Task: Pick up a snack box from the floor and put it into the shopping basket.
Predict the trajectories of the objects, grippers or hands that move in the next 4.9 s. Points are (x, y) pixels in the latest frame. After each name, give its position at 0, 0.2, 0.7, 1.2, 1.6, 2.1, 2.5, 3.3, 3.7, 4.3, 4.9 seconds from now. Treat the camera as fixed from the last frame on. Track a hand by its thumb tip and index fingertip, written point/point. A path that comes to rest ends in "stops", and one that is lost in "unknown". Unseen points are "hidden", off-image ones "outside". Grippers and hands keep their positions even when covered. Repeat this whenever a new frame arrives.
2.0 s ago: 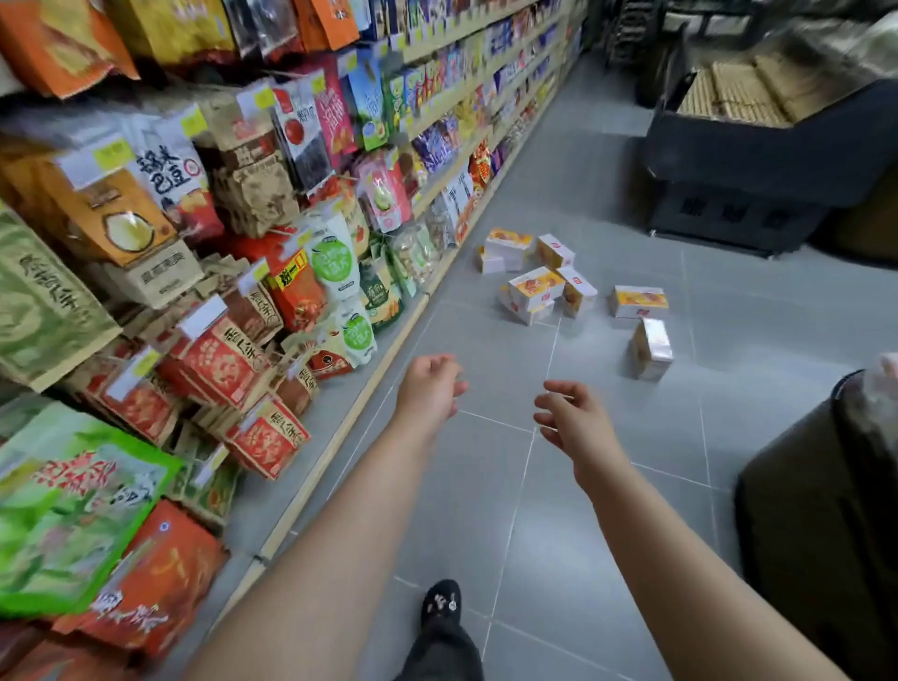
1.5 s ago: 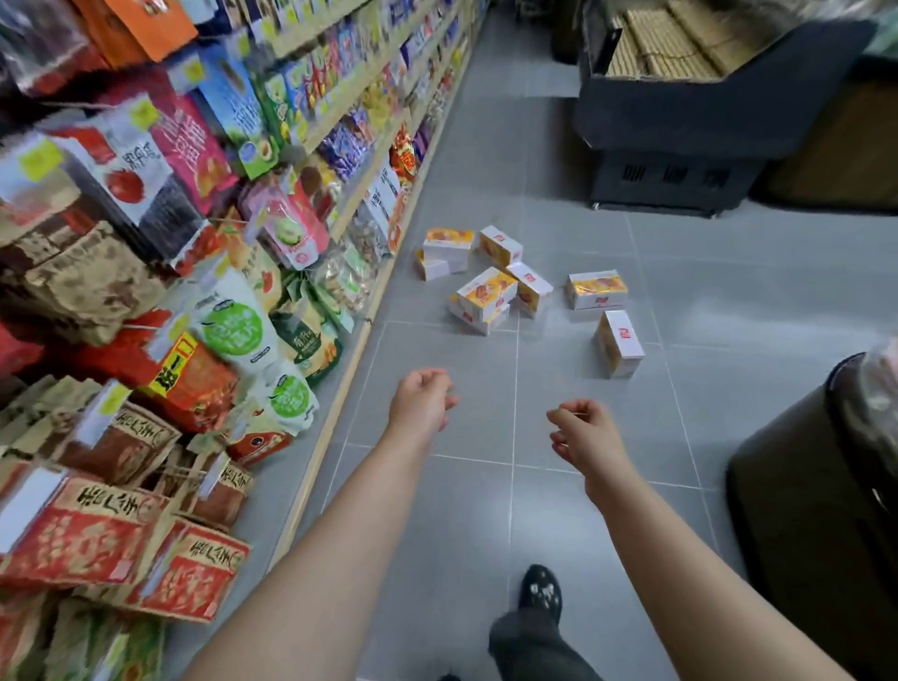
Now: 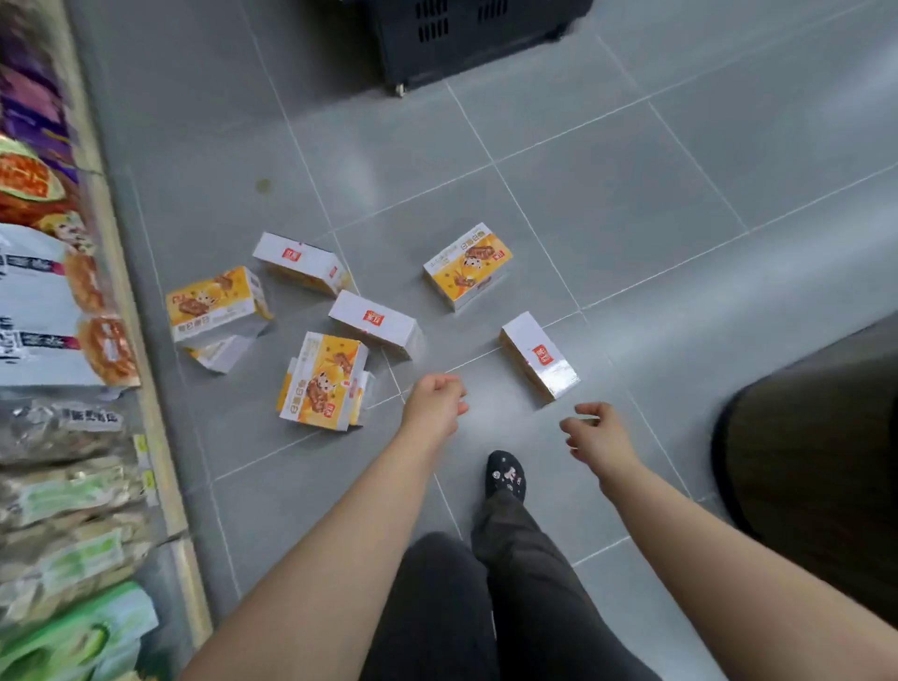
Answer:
yellow and white snack box: (539, 357) (539, 357) (536, 354) (529, 333) (452, 282) (320, 552) outside hidden hidden hidden outside
left hand: (453, 384)/(461, 381) (482, 343)/(484, 341) (515, 328)/(502, 321) (503, 310)/(504, 303) (395, 266)/(385, 242) outside outside unknown
right hand: (563, 421)/(572, 411) (568, 379)/(582, 370) (538, 379)/(579, 357) (545, 361)/(571, 328) (502, 316)/(516, 256) (416, 597)/(330, 478) outside unknown

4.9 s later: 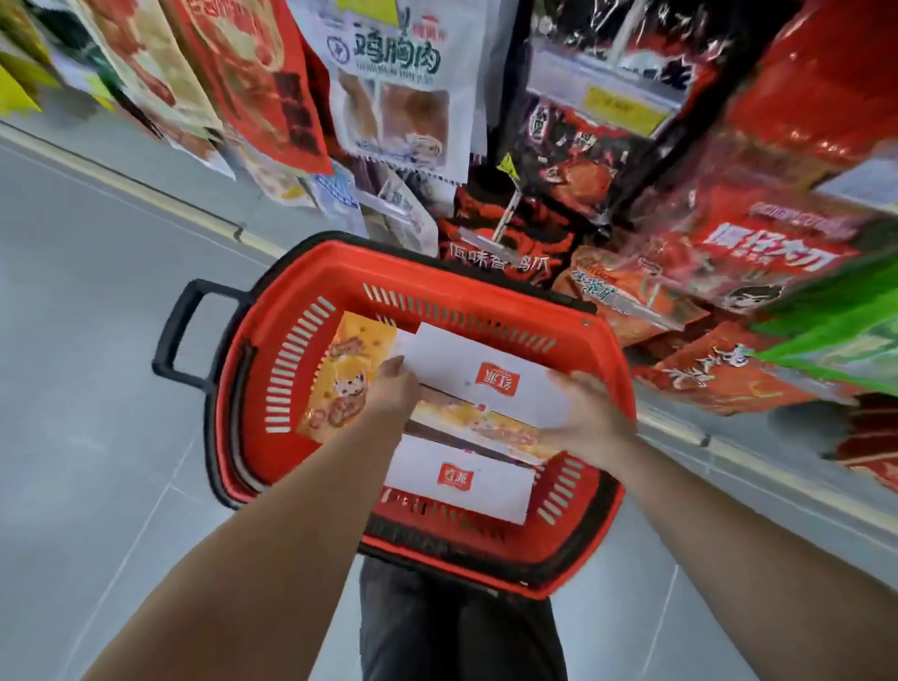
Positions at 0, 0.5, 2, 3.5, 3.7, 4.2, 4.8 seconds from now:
yellow and white snack box: (485, 393) (490, 400) outside stops
red shopping basket: (414, 414) (414, 414) (521, 440) outside outside (587, 404) (587, 404)
left hand: (408, 375)/(405, 361) (442, 349)/(409, 335) (535, 673)/(533, 605) outside outside unknown
right hand: (530, 437)/(550, 372) (542, 367)/(561, 349) outside/(638, 629) outside outside outside unknown

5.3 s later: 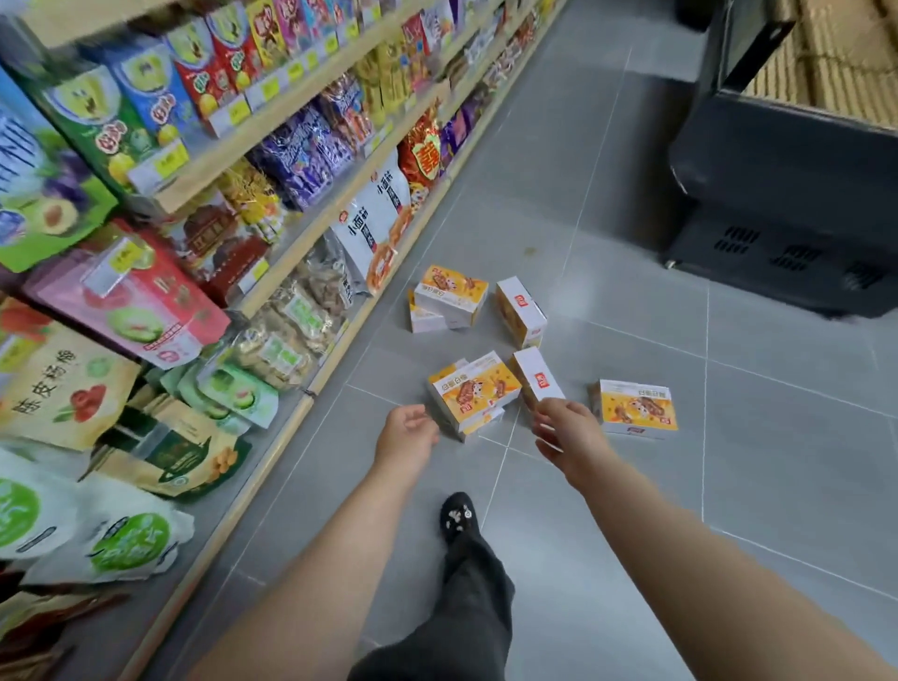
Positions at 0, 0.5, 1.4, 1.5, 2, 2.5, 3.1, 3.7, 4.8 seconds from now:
yellow and white snack box: (474, 390) (474, 390) (476, 377) (470, 369) (396, 387) outside outside outside outside
left hand: (428, 421)/(423, 408) (466, 366)/(463, 365) (450, 363)/(434, 367) (456, 351)/(424, 352) (400, 370)/(321, 366) outside outside outside outside
right hand: (538, 406)/(540, 408) (521, 359)/(519, 358) (491, 350)/(512, 360) (488, 337)/(508, 349) (420, 339)/(407, 299) outside outside outside outside

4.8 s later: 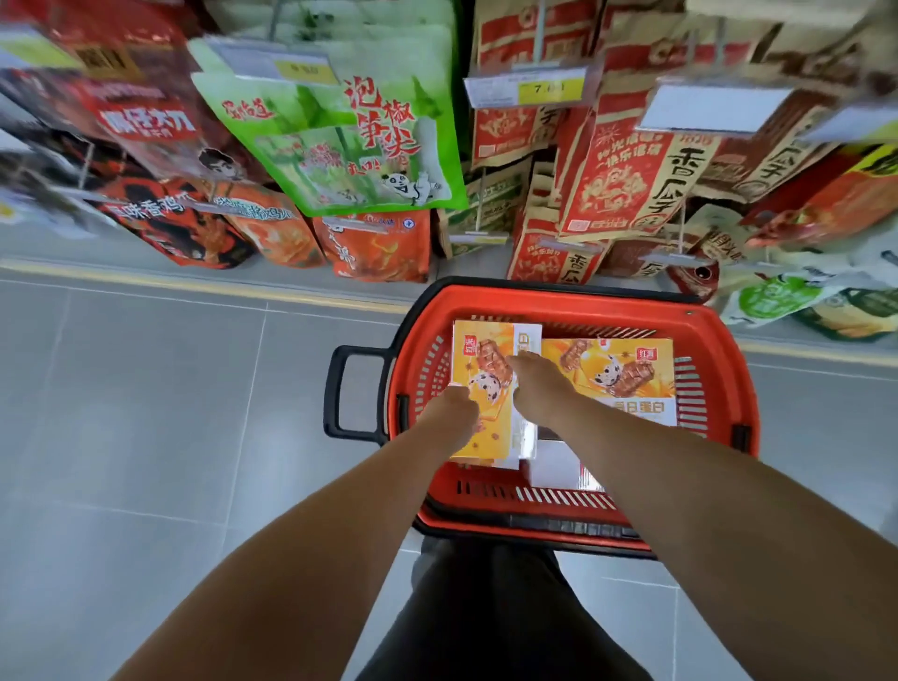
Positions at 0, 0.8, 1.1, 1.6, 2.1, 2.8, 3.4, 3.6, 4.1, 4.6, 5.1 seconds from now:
yellow and white snack box: (494, 393) (480, 357) stops
left hand: (465, 405)/(463, 397) outside unknown
right hand: (527, 385)/(507, 344) outside outside outside outside outside outside outside outside outside outside

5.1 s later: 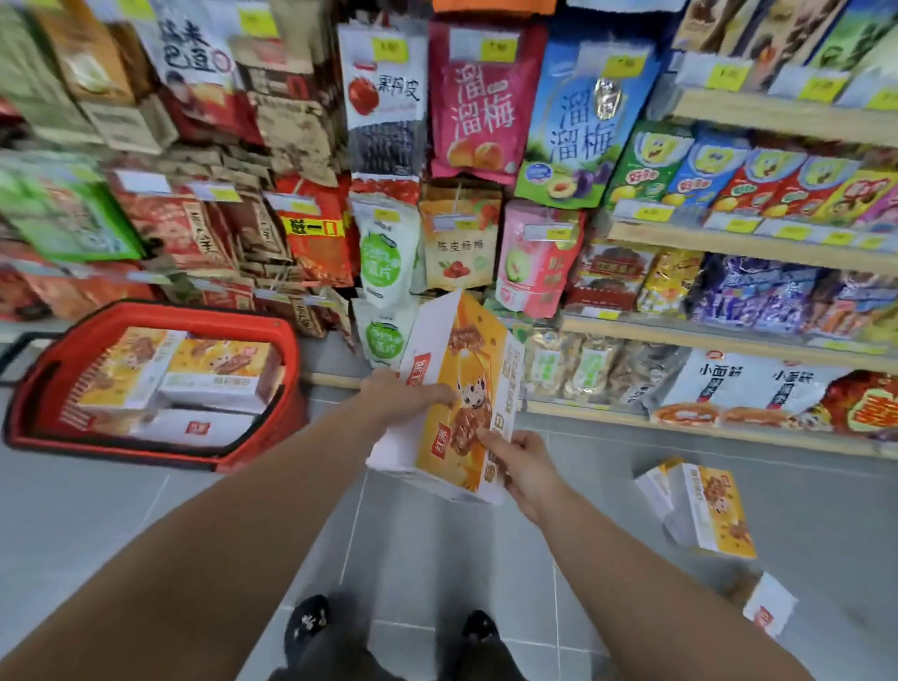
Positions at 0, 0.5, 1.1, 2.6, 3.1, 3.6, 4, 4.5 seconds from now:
yellow and white snack box: (452, 397) (156, 445) (141, 388) (210, 348) stops
left hand: (464, 390)/(416, 389) (126, 466)/(111, 392) (78, 393)/(71, 333) (167, 219)/(177, 218) (267, 240)/(267, 230) (414, 385)/(419, 379) (569, 399)/(580, 397) (746, 399)/(761, 399)
right hand: (471, 427)/(490, 441) (227, 438)/(271, 352) (150, 383)/(178, 334) (219, 267)/(215, 266) (298, 295)/(289, 296) (476, 493)/(469, 497) (633, 508)/(631, 503) (787, 517)/(797, 526)

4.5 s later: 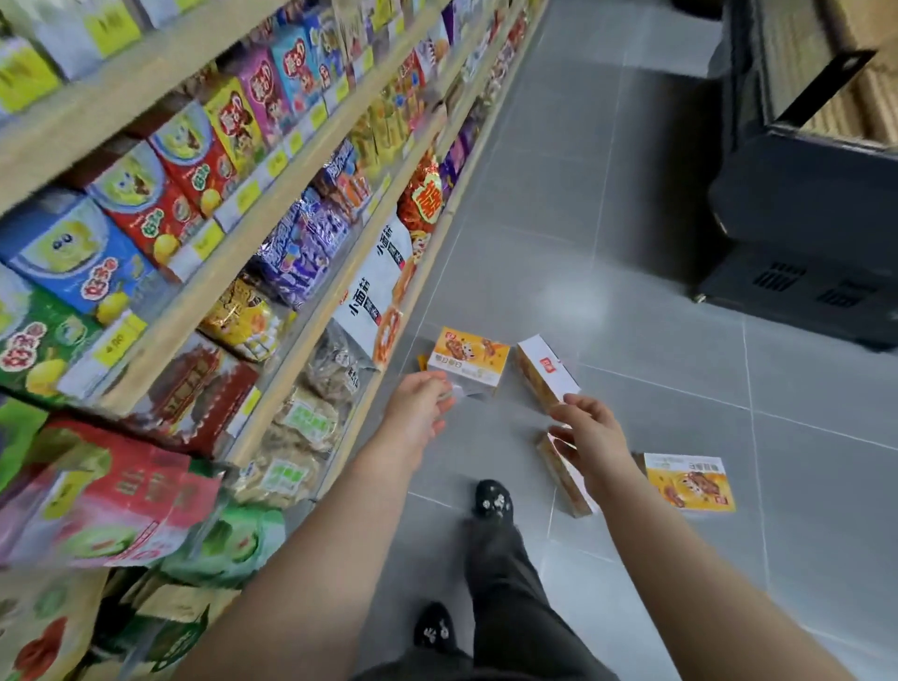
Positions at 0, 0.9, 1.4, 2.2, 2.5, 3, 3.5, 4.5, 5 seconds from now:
yellow and white snack box: (469, 358) (469, 358) (472, 358) (436, 279) (411, 336) (399, 577) outside hidden hidden
left hand: (445, 385)/(451, 374) (443, 337)/(446, 338) (456, 344)/(445, 349) (405, 262)/(385, 297) (373, 334)/(364, 380) outside outside unknown
right hand: (556, 408)/(560, 398) (501, 359)/(509, 359) (492, 349)/(494, 360) (464, 252)/(472, 254) (430, 300)/(436, 303) (391, 515)/(390, 492) outside unknown

